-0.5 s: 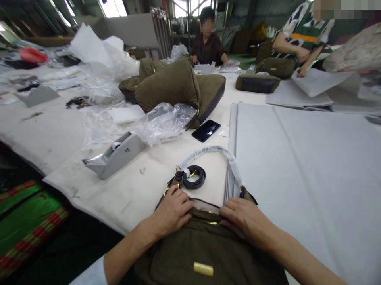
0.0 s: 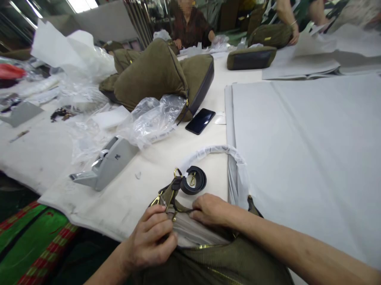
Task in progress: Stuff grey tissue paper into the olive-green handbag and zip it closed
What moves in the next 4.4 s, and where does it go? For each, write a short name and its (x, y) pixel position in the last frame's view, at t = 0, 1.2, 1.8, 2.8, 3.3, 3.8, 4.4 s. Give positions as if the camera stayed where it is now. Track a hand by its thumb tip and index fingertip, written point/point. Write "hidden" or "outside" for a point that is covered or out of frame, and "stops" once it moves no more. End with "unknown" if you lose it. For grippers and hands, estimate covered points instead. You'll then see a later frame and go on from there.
olive-green handbag with wrapped handle: (217, 260) (168, 229) (191, 238) (172, 205) (161, 192) (151, 180) (150, 183)
coiled black strap: (193, 180) (160, 159) (204, 159) (169, 152) stops
grey tissue paper sheet: (310, 158) (310, 158) (310, 158) (310, 158) (310, 158) (345, 181) (356, 179)
left hand: (170, 230)/(172, 241) (155, 161)/(154, 158) (177, 195)/(177, 189) (156, 191)/(151, 188) unknown
right hand: (195, 214)/(199, 209) (174, 222)/(183, 211) (200, 156)/(200, 158) (185, 162)/(185, 154) (255, 194)/(252, 185) (273, 186)/(273, 187) (290, 206)/(288, 206)

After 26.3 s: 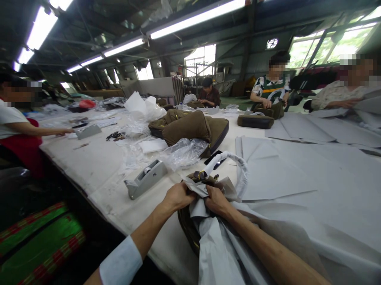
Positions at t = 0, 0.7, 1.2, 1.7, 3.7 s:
olive-green handbag with wrapped handle: (192, 222) (196, 222) (191, 216) (187, 215) (174, 220)
grey tissue paper sheet: (244, 241) (248, 242) (247, 235) (246, 228) (252, 209)
left hand: (194, 191)/(192, 189) (200, 187)/(196, 187) (199, 197)/(194, 209) (180, 200)/(176, 213) (197, 241)/(193, 235)
right hand: (205, 197)/(199, 195) (214, 195)/(207, 189) unknown

